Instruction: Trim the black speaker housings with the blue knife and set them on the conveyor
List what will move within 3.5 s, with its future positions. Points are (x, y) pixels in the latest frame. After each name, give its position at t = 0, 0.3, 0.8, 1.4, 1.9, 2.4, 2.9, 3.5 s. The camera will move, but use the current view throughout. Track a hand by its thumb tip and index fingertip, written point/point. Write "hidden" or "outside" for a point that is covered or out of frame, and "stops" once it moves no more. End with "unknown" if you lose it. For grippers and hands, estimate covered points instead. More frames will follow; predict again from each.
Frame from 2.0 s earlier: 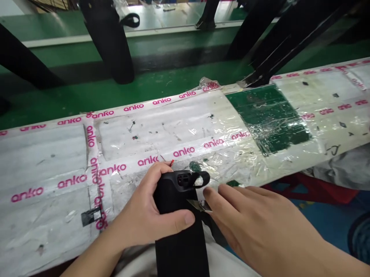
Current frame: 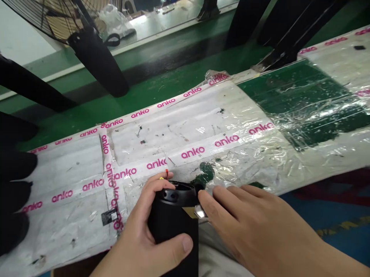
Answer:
black speaker housing: (175, 231) (176, 229) (181, 225) (193, 237) (192, 239) (192, 236) (180, 239) (208, 234)
blue utility knife: (201, 213) (200, 214) (199, 211) (228, 225) (235, 239) (229, 230) (262, 235) (246, 228)
left hand: (188, 237)/(172, 188) (185, 236)/(175, 188) (186, 233)/(189, 190) (206, 244)/(205, 200) (204, 252)/(205, 207) (207, 247)/(206, 202) (189, 221)/(178, 185) (238, 254)/(201, 177)
right hand: (225, 214)/(200, 199) (225, 214)/(202, 205) (230, 224)/(207, 207) (274, 247)/(230, 227) (275, 254)/(227, 225) (277, 250)/(227, 227) (216, 232)/(210, 207) (232, 215)/(223, 189)

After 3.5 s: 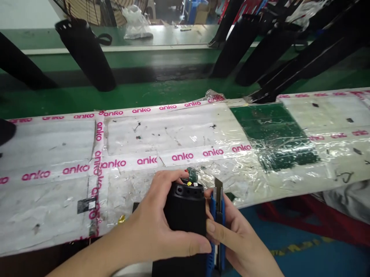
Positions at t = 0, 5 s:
left hand: (207, 247)/(187, 177) outside

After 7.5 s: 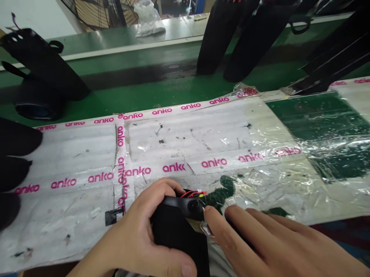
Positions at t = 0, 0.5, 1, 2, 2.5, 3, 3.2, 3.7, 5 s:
blue utility knife: hidden hidden (218, 214) (251, 226) (182, 246) (201, 257) (214, 253) (215, 252) (236, 259)
black speaker housing: (181, 235) (179, 234) (180, 232) (175, 258) (134, 265) outside (178, 275) (180, 267) outside
left hand: outside/(182, 213) outside/(178, 213) outside/(174, 215) (176, 276)/(172, 207) outside/(127, 201) outside/(158, 221) outside/(182, 221) outside/(186, 219) (193, 274)/(183, 214)

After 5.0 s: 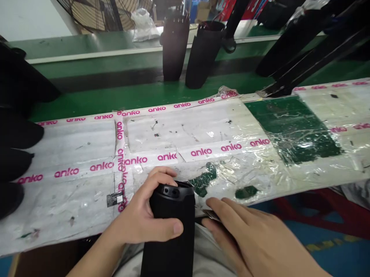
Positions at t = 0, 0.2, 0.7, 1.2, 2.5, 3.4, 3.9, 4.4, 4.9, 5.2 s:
blue utility knife: (213, 216) (196, 219) (185, 225) (193, 233) hidden hidden hidden (205, 211) (201, 217) (193, 211)
black speaker housing: (170, 229) (147, 231) (131, 237) (171, 229) (176, 222) (176, 217) (175, 218) (174, 217) (174, 223) (175, 224)
left hand: (181, 228)/(173, 187) (134, 213)/(147, 183) (150, 227)/(131, 176) (179, 225)/(167, 175) (178, 225)/(171, 174) (179, 228)/(174, 176) (181, 227)/(173, 177) (180, 226)/(173, 179) (182, 222)/(171, 178) (181, 222)/(171, 178)
right hand: (212, 218)/(202, 207) (172, 227)/(174, 204) (172, 224)/(171, 205) (207, 234)/(189, 216) unknown

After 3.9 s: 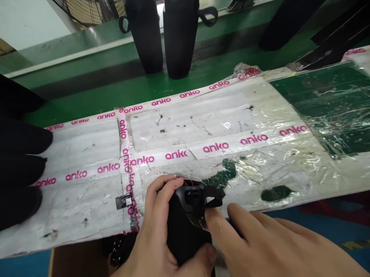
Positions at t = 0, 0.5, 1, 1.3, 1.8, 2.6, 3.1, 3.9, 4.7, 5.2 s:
blue utility knife: hidden (224, 217) (221, 226) (210, 218) (210, 221) (222, 219) (204, 220) (209, 205) (216, 216) (223, 226)
black speaker housing: (189, 229) (188, 227) (188, 237) (188, 237) (187, 229) (180, 230) (180, 226) (177, 222) (174, 235) (176, 234)
left hand: (196, 236)/(184, 181) (195, 235)/(183, 183) (197, 232)/(181, 182) (196, 232)/(182, 183) (191, 234)/(183, 183) (191, 239)/(166, 179) (189, 243)/(167, 180) (185, 247)/(172, 181) (183, 235)/(162, 183) (179, 240)/(157, 181)

